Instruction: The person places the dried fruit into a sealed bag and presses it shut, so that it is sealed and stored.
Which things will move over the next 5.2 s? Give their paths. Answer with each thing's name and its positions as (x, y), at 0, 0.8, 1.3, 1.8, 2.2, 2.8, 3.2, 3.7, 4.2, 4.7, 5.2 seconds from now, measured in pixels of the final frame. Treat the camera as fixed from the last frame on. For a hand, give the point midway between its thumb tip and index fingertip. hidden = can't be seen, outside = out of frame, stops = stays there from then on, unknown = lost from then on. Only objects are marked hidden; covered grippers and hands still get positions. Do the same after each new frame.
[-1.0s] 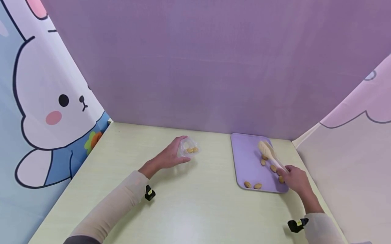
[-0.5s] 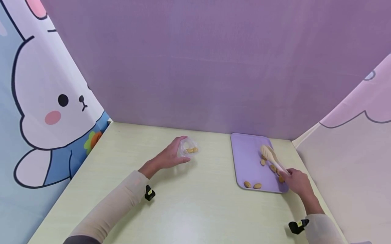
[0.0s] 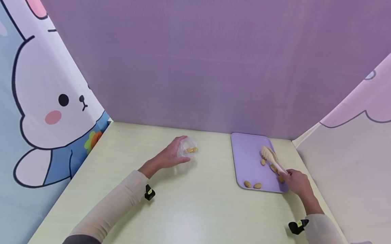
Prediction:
cream slotted tongs: (274, 161) (273, 160) (271, 157) (266, 154) (261, 152) (252, 149) (245, 148) (235, 147) (225, 146) (217, 143) (209, 143)
right hand: (282, 173) (282, 171) (279, 169) (274, 167) (269, 165) (260, 162) (253, 161) (244, 160) (235, 158) (227, 156) (220, 156)

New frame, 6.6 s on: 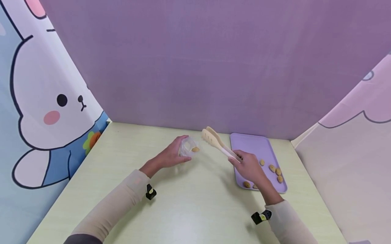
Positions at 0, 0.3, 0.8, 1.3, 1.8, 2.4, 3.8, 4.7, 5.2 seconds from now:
cream slotted tongs: (219, 144) (227, 145) (236, 147) (248, 150) (259, 155) (269, 160) (272, 166) (268, 159) (261, 156)
right hand: (229, 156) (235, 158) (245, 159) (257, 163) (268, 168) (277, 173) (280, 178) (275, 173) (269, 170)

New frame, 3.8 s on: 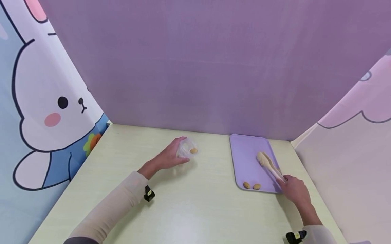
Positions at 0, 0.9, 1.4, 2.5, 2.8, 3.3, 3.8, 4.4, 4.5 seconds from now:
cream slotted tongs: (271, 167) (267, 160) (261, 156) (247, 152) (243, 151) (234, 148) (226, 146) (215, 149) (213, 149)
right hand: (280, 179) (275, 173) (268, 170) (254, 165) (250, 162) (242, 160) (235, 159) (224, 162) (222, 161)

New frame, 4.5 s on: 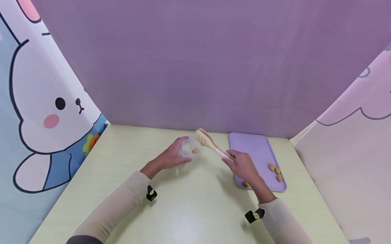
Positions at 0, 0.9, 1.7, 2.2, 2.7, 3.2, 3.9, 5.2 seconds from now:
cream slotted tongs: (213, 144) (206, 143) (225, 147) (241, 150) (250, 160) (256, 175) (257, 183) (255, 179)
right hand: (222, 157) (216, 156) (233, 159) (249, 163) (260, 172) (266, 184) (269, 192) (269, 188)

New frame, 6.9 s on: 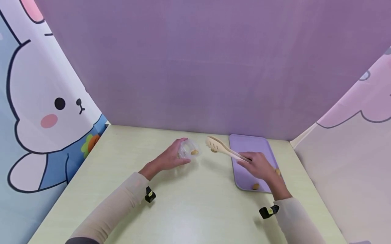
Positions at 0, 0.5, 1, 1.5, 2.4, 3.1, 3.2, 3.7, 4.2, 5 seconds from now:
cream slotted tongs: (225, 149) (214, 146) (207, 145) (206, 145) (227, 154) (247, 163) (250, 165) (256, 176) (262, 184) (265, 187)
brown almond: (214, 150) (202, 146) (195, 146) hidden hidden hidden hidden hidden hidden hidden
right hand: (236, 159) (224, 156) (217, 156) (216, 155) (237, 164) (257, 174) (259, 176) (268, 185) (274, 193) (278, 197)

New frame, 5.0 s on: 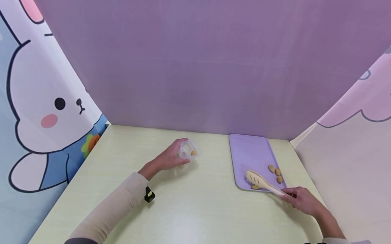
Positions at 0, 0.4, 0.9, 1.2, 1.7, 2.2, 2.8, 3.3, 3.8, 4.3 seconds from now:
cream slotted tongs: (266, 184) (265, 186) (265, 183) (262, 179) (257, 171) (252, 164) (240, 156) (233, 152) (220, 147) (212, 145)
brown almond: (255, 187) (254, 187) (254, 185) (251, 180) (246, 171) (240, 164) (229, 156) (221, 151) (209, 147) (201, 146)
right hand: (279, 195) (278, 196) (278, 193) (275, 188) (270, 181) (263, 175) (251, 168) (243, 162) (231, 157) (222, 155)

